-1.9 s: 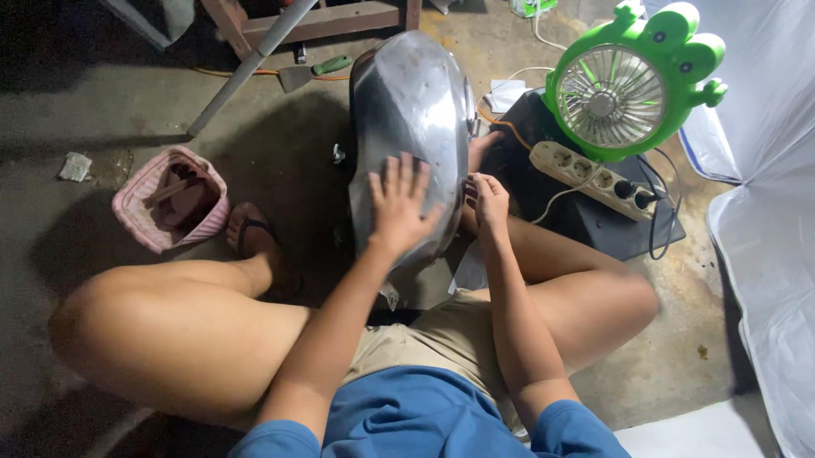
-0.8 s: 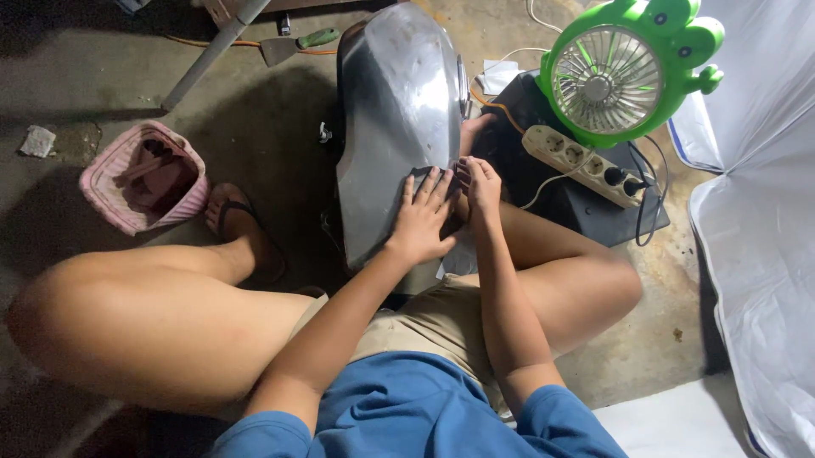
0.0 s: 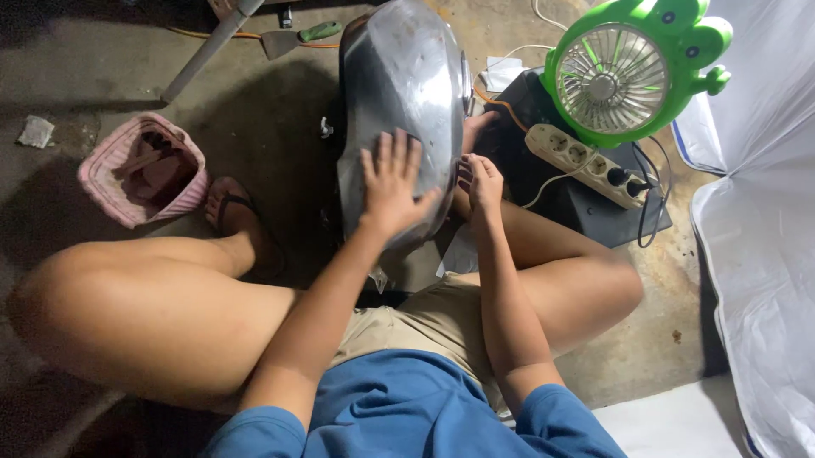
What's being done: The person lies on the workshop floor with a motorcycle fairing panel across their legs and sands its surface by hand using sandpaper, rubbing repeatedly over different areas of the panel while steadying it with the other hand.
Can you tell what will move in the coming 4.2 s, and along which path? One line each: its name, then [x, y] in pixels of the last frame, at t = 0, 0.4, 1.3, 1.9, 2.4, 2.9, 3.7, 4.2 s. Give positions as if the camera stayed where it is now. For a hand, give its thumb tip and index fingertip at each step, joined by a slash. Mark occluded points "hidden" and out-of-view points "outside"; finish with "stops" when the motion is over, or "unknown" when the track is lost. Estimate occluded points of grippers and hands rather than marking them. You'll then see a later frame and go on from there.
dark gray sandpaper sheet: [392, 165] [378, 155] [420, 184] [361, 167] [361, 182] [372, 204] [382, 186] [409, 201]
left hand: [435, 193]/[418, 145] [422, 177]/[401, 134] [457, 213]/[449, 167] [407, 181]/[378, 139] [415, 201]/[382, 158] [428, 230]/[393, 182] [435, 215]/[404, 164] [456, 240]/[438, 185]

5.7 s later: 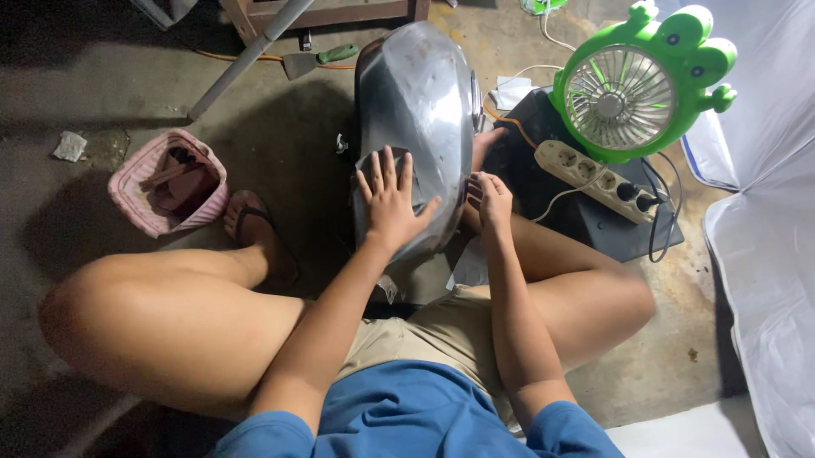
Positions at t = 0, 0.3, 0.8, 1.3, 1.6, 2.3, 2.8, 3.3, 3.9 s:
dark gray sandpaper sheet: [386, 177] [416, 199] [410, 195] [397, 186] [398, 187] [368, 182] [377, 192] [401, 205] [381, 186]
left hand: [437, 204]/[407, 156] [460, 227]/[439, 178] [455, 219]/[433, 173] [443, 208]/[418, 162] [449, 216]/[420, 167] [422, 198]/[386, 159] [432, 214]/[395, 172] [453, 235]/[423, 186] [431, 205]/[399, 162]

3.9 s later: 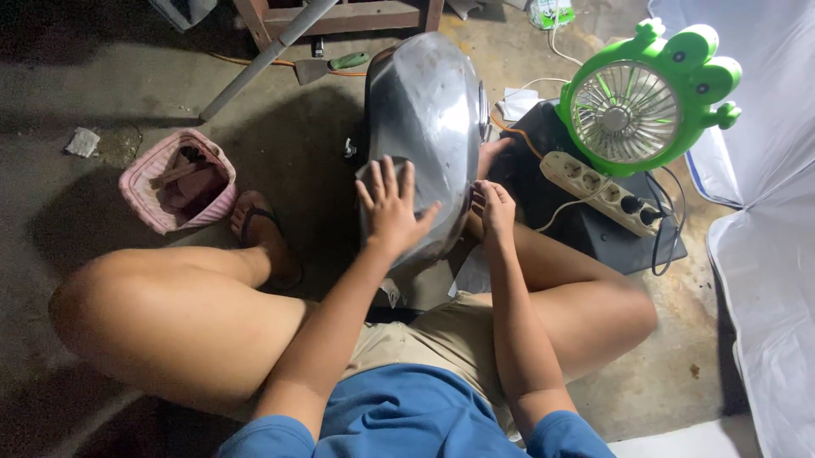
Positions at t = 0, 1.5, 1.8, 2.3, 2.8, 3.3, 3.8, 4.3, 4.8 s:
dark gray sandpaper sheet: [388, 187] [380, 215] [374, 180] [380, 193] [391, 208] [393, 167] [391, 158] [392, 150] [394, 146]
left hand: [437, 207]/[407, 164] [431, 248]/[404, 196] [422, 210]/[398, 161] [426, 229]/[407, 176] [436, 250]/[418, 194] [439, 208]/[415, 148] [439, 194]/[406, 138] [443, 181]/[406, 129] [445, 174]/[410, 125]

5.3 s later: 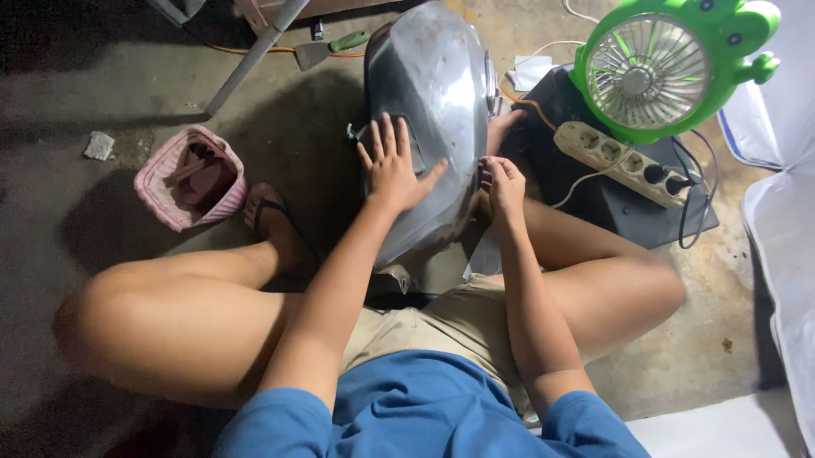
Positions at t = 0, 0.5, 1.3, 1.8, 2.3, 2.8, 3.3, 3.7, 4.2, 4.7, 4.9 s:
dark gray sandpaper sheet: [388, 148] [385, 152] [374, 152] [374, 139] [381, 125] [390, 144] [398, 165] [401, 165] [396, 183] [393, 174] [408, 203]
left hand: [445, 167]/[401, 122] [441, 174]/[396, 127] [434, 172]/[384, 126] [433, 154]/[381, 114] [437, 132]/[389, 95] [446, 170]/[404, 119] [452, 197]/[413, 144] [455, 197]/[418, 142] [452, 208]/[413, 160] [452, 204]/[409, 152] [460, 238]/[426, 184]

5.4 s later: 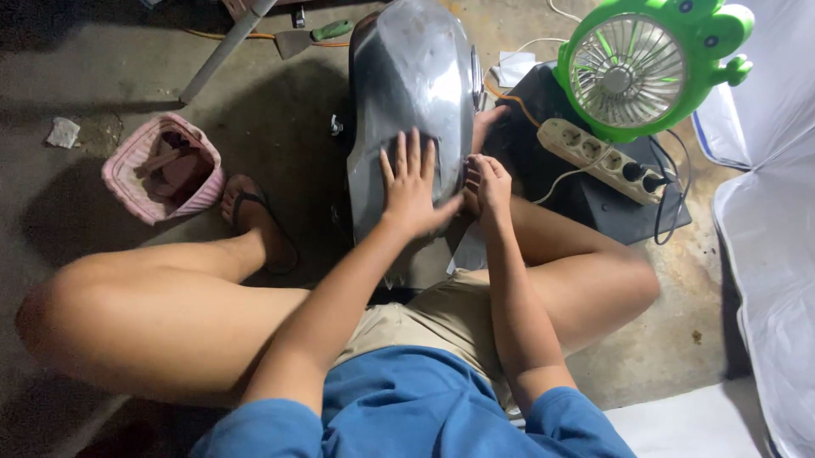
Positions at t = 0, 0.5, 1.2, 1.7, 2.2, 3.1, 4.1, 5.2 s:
dark gray sandpaper sheet: [410, 163] [417, 184] [418, 166] [419, 160] [410, 166] [406, 155] [396, 124] [408, 122]
left hand: [460, 204]/[430, 143] [457, 234]/[440, 170] [458, 211]/[441, 149] [464, 204]/[439, 141] [461, 209]/[429, 146] [464, 201]/[425, 134] [456, 163]/[414, 98] [464, 162]/[427, 100]

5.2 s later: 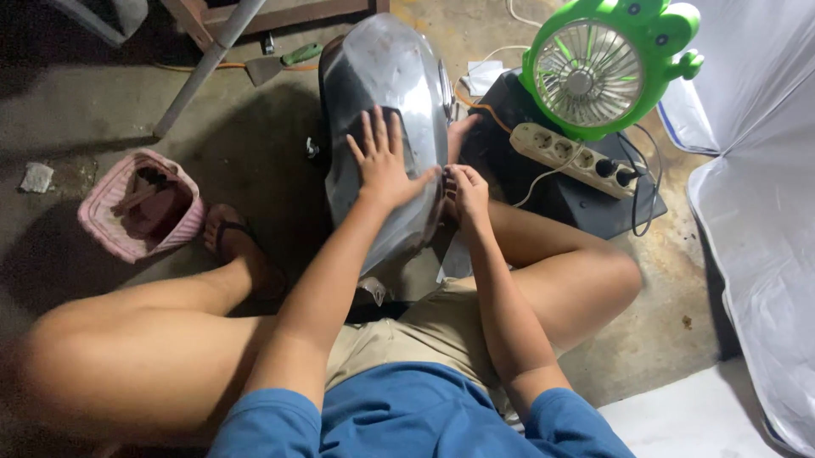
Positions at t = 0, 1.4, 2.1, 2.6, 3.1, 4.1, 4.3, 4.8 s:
dark gray sandpaper sheet: [378, 139] [383, 131] [382, 137] [384, 137] [384, 137] [410, 149] [418, 167] [401, 153]
left hand: [436, 173]/[395, 116] [441, 172]/[406, 112] [420, 183]/[410, 123] [429, 183]/[409, 123] [429, 185]/[408, 121] [456, 197]/[435, 137] [452, 213]/[443, 162] [435, 200]/[427, 146]

